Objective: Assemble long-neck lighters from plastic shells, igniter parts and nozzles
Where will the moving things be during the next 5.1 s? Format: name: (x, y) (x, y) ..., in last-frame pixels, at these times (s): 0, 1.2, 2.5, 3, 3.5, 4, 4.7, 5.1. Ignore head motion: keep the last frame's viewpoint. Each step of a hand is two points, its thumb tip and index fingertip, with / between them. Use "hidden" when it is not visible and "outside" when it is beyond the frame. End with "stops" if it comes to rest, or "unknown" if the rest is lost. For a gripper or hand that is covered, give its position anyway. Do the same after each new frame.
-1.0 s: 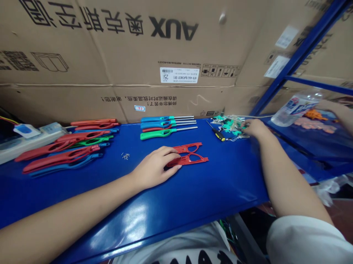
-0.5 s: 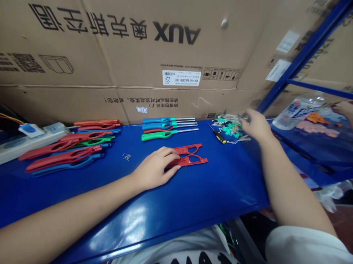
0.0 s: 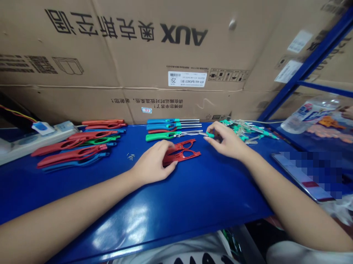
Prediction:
metal nozzle tube with green collar and wires: (210, 136) (205, 146) (204, 152) (201, 155) (206, 148) (208, 146) (212, 148) (213, 148)
left hand: (175, 161)/(174, 151) (176, 155)/(176, 144) (178, 156)/(185, 152) (180, 161)/(179, 160) (176, 160)/(180, 151) (177, 157)/(180, 154) (180, 162)/(183, 156) (179, 163)/(182, 157)
right hand: (206, 138)/(208, 136) (197, 148)/(198, 147) (197, 153)/(199, 155) (194, 158)/(196, 158) (201, 151)/(205, 153) (203, 148)/(207, 150) (205, 153)/(212, 152) (205, 153)/(211, 153)

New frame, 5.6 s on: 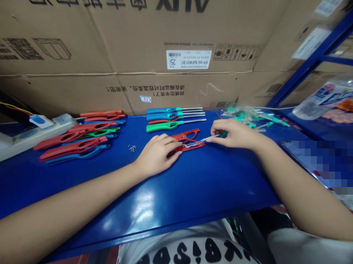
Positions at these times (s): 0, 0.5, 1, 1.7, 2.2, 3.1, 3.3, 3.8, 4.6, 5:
metal nozzle tube with green collar and wires: (218, 136) (218, 136) (216, 139) (207, 145) (211, 148) stops
right hand: (208, 141)/(214, 137) (208, 142)/(213, 139) (206, 146)/(207, 142) (199, 149)/(199, 149) (205, 151)/(201, 147) (209, 148)/(212, 156) (208, 149)/(213, 156) (207, 149)/(213, 156) (206, 152)/(206, 155) (201, 150)/(204, 150)

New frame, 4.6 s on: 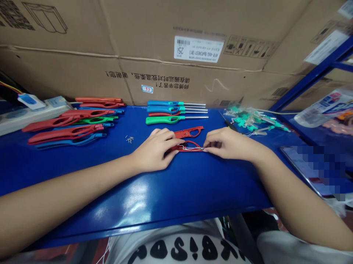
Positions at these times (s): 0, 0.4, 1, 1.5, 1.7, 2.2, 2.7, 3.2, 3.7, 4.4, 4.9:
left hand: (178, 151)/(186, 144) (178, 152)/(186, 144) (178, 153)/(186, 143) (178, 153)/(187, 145) (179, 153)/(187, 146) (178, 153)/(186, 152) (178, 152)/(186, 152) (178, 152)/(185, 152) (178, 152)/(185, 153) (177, 152)/(186, 151) (177, 152)/(186, 151)
right hand: (205, 150)/(205, 153) (201, 148)/(203, 148) (195, 147)/(196, 148) (193, 150)/(193, 149) (193, 150)/(194, 149) (194, 152)/(196, 148) (196, 142)/(199, 149) (195, 149)/(196, 149) (197, 151)/(193, 153) (226, 117)/(216, 112) (245, 126)/(242, 123)

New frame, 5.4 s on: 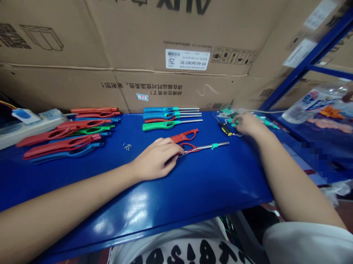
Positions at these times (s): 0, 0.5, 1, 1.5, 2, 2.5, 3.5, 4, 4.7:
red lighter shell half (housing): (183, 152) (179, 151) (179, 151) (178, 152) (177, 152) (176, 153) (175, 154) (175, 155) (179, 155)
green plastic trigger: hidden (228, 118) (206, 134) (205, 135) (195, 139) (184, 149) (182, 151) (182, 150) (184, 152)
left hand: (176, 157)/(184, 155) (173, 151)/(179, 146) (173, 153)/(178, 147) (175, 154)/(177, 148) (180, 155)/(180, 148) (180, 156)/(180, 152) (178, 156)/(179, 151) (179, 156)/(181, 148) (180, 156)/(184, 152)

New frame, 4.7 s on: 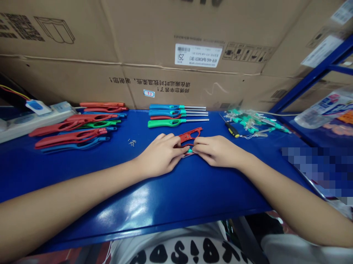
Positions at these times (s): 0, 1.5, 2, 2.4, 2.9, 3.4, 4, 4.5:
small igniter part with wire: hidden hidden hidden (251, 114) (188, 143) stops
left hand: (185, 155)/(189, 151) (184, 156)/(185, 147) (184, 155)/(182, 152) (186, 156)/(186, 152) (187, 155)/(190, 136) (182, 145)/(182, 144) (185, 149)/(185, 148) (185, 150)/(188, 147)
right hand: (196, 152)/(195, 154) (216, 125)/(208, 118) unknown

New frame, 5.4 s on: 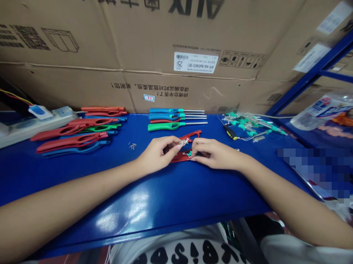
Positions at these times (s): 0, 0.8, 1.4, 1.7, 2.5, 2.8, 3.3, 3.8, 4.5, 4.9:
small igniter part with wire: (185, 142) (187, 151) stops
left hand: (182, 146)/(183, 147) (186, 153)/(187, 157) (183, 148)/(186, 153) (183, 148)/(186, 152) (184, 151)/(188, 154) (184, 150)/(188, 153) (186, 151)/(188, 153) (185, 150)/(184, 159) (185, 150)/(184, 160) (185, 151)/(180, 162)
right hand: (193, 159)/(194, 160) (194, 148)/(196, 148) (193, 148)/(194, 150) (193, 148)/(193, 150) (192, 150)/(193, 151) (192, 148)/(193, 150) (192, 147)/(195, 150) (191, 147)/(193, 150) stops

